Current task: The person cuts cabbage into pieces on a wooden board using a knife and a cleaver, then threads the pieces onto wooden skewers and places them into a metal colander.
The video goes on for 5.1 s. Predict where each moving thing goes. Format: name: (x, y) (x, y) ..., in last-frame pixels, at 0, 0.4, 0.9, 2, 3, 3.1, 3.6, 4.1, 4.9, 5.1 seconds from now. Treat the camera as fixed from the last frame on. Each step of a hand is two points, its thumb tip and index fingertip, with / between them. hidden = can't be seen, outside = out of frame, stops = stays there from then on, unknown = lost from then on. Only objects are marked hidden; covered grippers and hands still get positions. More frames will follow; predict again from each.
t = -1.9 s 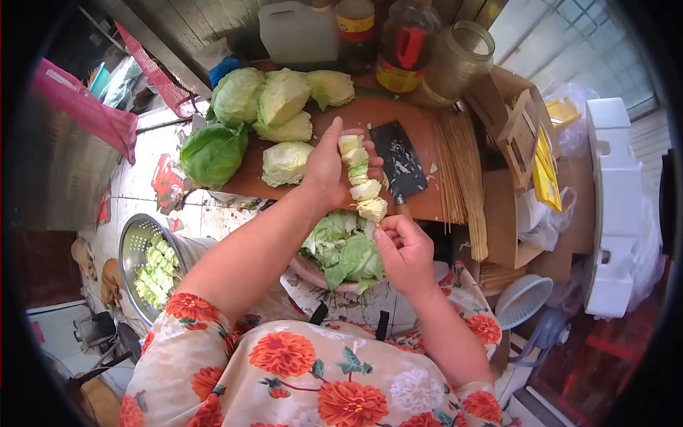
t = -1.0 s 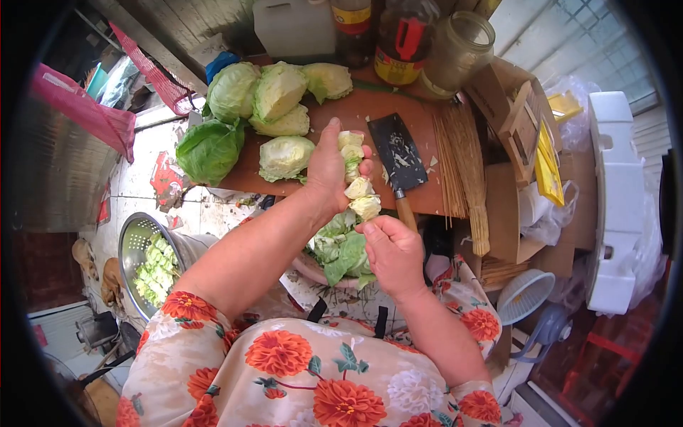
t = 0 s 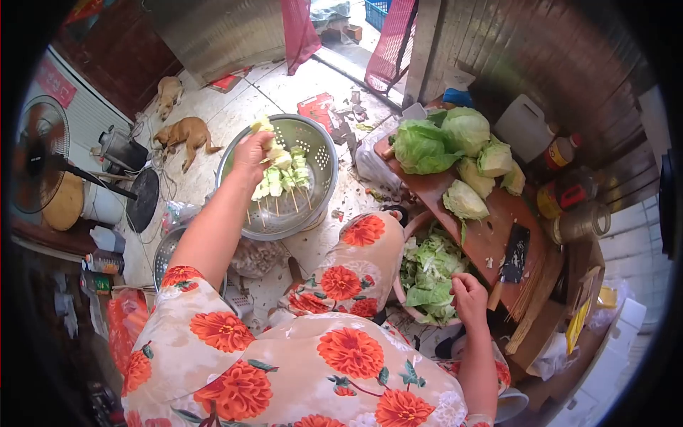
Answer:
skewer of cabbage pieces: (267, 144) (258, 176) (257, 175) (282, 183) hidden hidden hidden hidden hidden hidden
cleaver with wooden handle: (514, 257) (514, 257) (514, 257) (515, 256) (486, 280) (513, 270) (518, 259) (519, 259) (528, 264) (525, 257)
pale cabbage wedge: (464, 201) (464, 201) (464, 201) (471, 204) (487, 220) (500, 228) (511, 241) stops
left hand: (271, 133)/(266, 133) (267, 169)/(255, 166) (261, 171)/(249, 162) (475, 210)/(461, 185) (493, 216)/(485, 210) (508, 226)/(500, 217) (521, 242)/(511, 228) (515, 241)/(508, 230) (518, 237)/(513, 221) (516, 237)/(511, 221)
right hand: (456, 279)/(452, 277) (420, 302)/(419, 299) (407, 307)/(406, 305) (495, 293)/(511, 284) (493, 330)/(499, 311) (505, 320)/(514, 304) (512, 293)/(516, 288) (516, 291)/(516, 285) (522, 285)/(526, 282) (521, 284)/(525, 280)

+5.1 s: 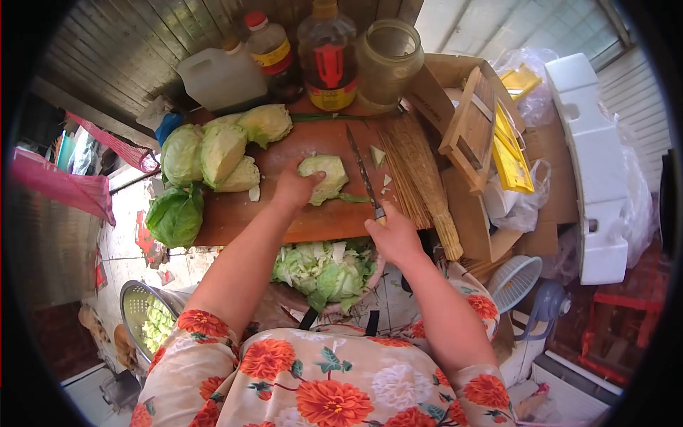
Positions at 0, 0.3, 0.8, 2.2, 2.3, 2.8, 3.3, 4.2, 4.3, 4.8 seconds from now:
cleaver with wooden handle: (363, 171) (338, 183) (339, 181) (359, 170) (354, 171) (361, 173) (346, 172) (358, 161) (357, 162) (350, 165)
pale cabbage wedge: (323, 177) (324, 178) (326, 177) (274, 179) stops
left hand: (323, 174)/(308, 161) (322, 176)/(307, 162) (325, 175)/(308, 162) (331, 180)/(331, 169) (332, 179)/(331, 168) (329, 178)/(328, 164) (331, 164)/(329, 150) (332, 160)/(330, 153) (331, 162)/(329, 157) (330, 167)/(323, 168)
right hand: (370, 222)/(379, 202) (354, 242)/(362, 220) (358, 236)/(366, 217) (360, 225)/(369, 206) (358, 228)/(369, 208) (357, 226)/(367, 211) (360, 229)/(371, 208) (359, 212)/(368, 195) (359, 213)/(367, 199) (358, 220)/(366, 198)

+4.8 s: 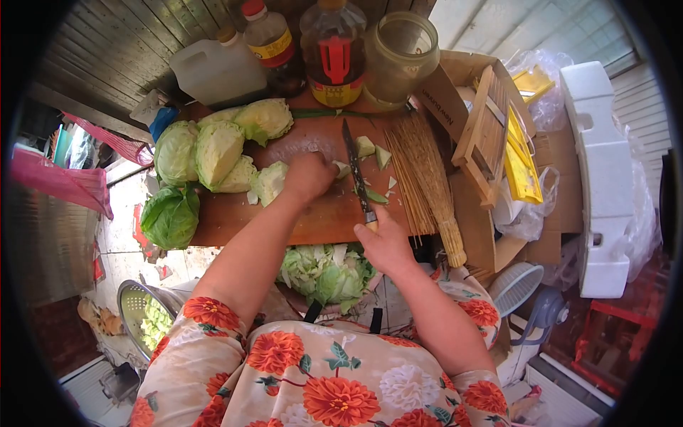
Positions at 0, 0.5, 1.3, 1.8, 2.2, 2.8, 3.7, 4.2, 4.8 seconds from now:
cleaver with wooden handle: (354, 168) (352, 177) (368, 196) (342, 229) (342, 215) (311, 228) (311, 220) (303, 205) (344, 187)
pale cabbage wedge: (270, 181) (270, 181) (270, 181) (287, 189) (308, 199) (309, 210) (310, 211) (284, 211) (276, 196)
left hand: (333, 168)/(325, 168) (337, 171)/(328, 172) (330, 141)/(328, 141) (282, 188)/(275, 164) (301, 190)/(292, 171) (303, 203)/(294, 206) (301, 203)/(291, 197) (288, 196)/(276, 188) (319, 209)/(324, 193)
right hand: (361, 227)/(370, 203) (361, 232)/(372, 212) (380, 255)/(393, 230) (382, 275)/(381, 248) (370, 282)/(371, 251) (332, 291)/(340, 264) (333, 282)/(341, 261) (323, 259)/(329, 238) (350, 263)/(358, 235)

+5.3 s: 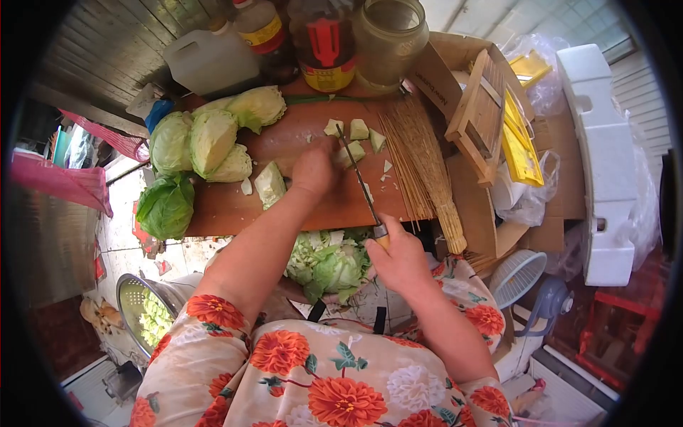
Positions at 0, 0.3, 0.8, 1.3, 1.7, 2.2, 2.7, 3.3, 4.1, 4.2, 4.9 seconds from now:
cleaver with wooden handle: (357, 174) (360, 177) (361, 179) (357, 168) (357, 172) (350, 172) (348, 179) (342, 165) (334, 152) (326, 158) (302, 196)
pale cabbage wedge: (270, 184) (270, 184) (270, 184) (270, 184) (270, 184) (270, 184) (270, 184) (270, 184) (270, 184) (270, 184) (271, 220)
left hand: (341, 162)/(336, 145) (341, 153)/(337, 145) (338, 156)/(338, 148) (339, 158)/(337, 148) (334, 164)/(332, 152) (333, 166)/(321, 163) (333, 165)/(322, 163) (328, 156)/(318, 158) (302, 140)/(302, 134) (283, 145)/(285, 130) (276, 210)/(272, 192)
right hand: (372, 242)/(382, 216) (375, 244)/(384, 218) (380, 244)/(388, 224) (376, 225)/(385, 210) (379, 226)/(385, 206) (370, 236)/(377, 213) (371, 240)/(378, 222) (362, 221)/(369, 201) (345, 221)/(356, 194) (340, 227)/(350, 199) (320, 259)/(328, 235)

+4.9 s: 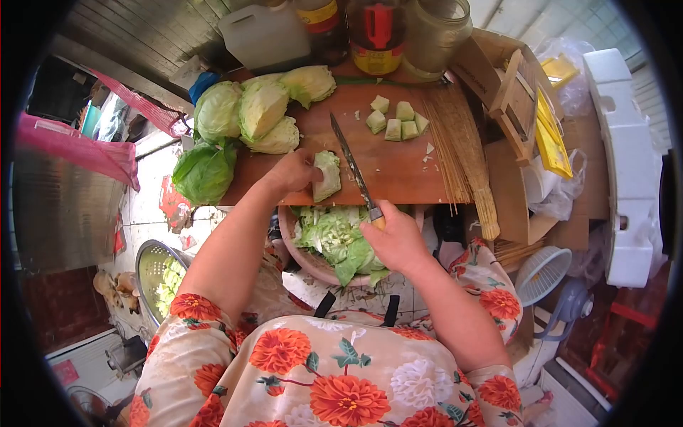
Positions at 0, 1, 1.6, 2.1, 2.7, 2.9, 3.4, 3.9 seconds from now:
cleaver with wooden handle: (352, 163) (335, 173) (338, 163) (354, 175) (381, 165) (365, 160) (363, 155) (369, 169)
pale cabbage wedge: (327, 175) (326, 175) (314, 173) (303, 169) (337, 143) (341, 139) (338, 136) (329, 132)
left hand: (320, 180)/(317, 165) (333, 175)/(318, 169) (324, 171)/(311, 163) (315, 163)/(312, 154) (333, 146)/(335, 140) (337, 141)/(335, 139) (333, 143)/(331, 140) (328, 140)/(325, 136)
right hand: (365, 226)/(374, 204) (358, 236)/(368, 220) (348, 217)/(357, 200) (383, 225)/(388, 205) (406, 233)/(407, 209) (385, 217)/(391, 201) (378, 209)/(385, 197) (392, 222)/(399, 207)

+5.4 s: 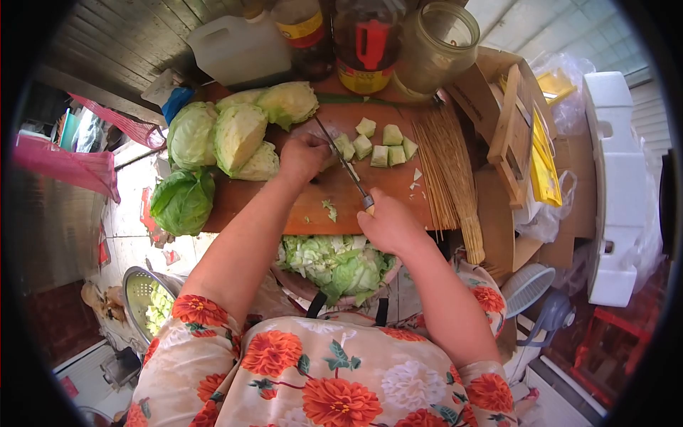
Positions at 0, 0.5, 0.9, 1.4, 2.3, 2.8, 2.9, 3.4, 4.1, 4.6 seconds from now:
cleaver with wooden handle: (341, 157) (343, 156) (332, 176) (332, 173) (331, 160) (319, 167) (318, 169) (335, 200) (386, 210) (384, 217)
pale cabbage wedge: (331, 156) (327, 155) (319, 163) (317, 163) (321, 148) hidden hidden hidden hidden hidden
large pale cabbage wedge: (239, 136) (239, 136) (239, 136) (239, 136) (239, 136) (244, 125) (244, 124) (245, 139) (310, 206) (312, 211)
left hand: (327, 150)/(323, 150) (324, 156)/(321, 150) (320, 157)/(314, 154) (315, 153)/(313, 152) (314, 152)/(312, 146) (249, 131)/(223, 99) (251, 133)/(225, 97) (253, 152)/(227, 118) (296, 201)/(285, 198) (299, 216)/(286, 198)
right hand: (363, 214)/(374, 199) (357, 212)/(365, 196) (358, 235)/(368, 212) (361, 229)/(372, 214) (345, 218)/(355, 206) (341, 240)/(352, 211) (342, 242)/(353, 214) (369, 262)/(380, 234) (426, 241)/(423, 217) (359, 231)/(361, 207)

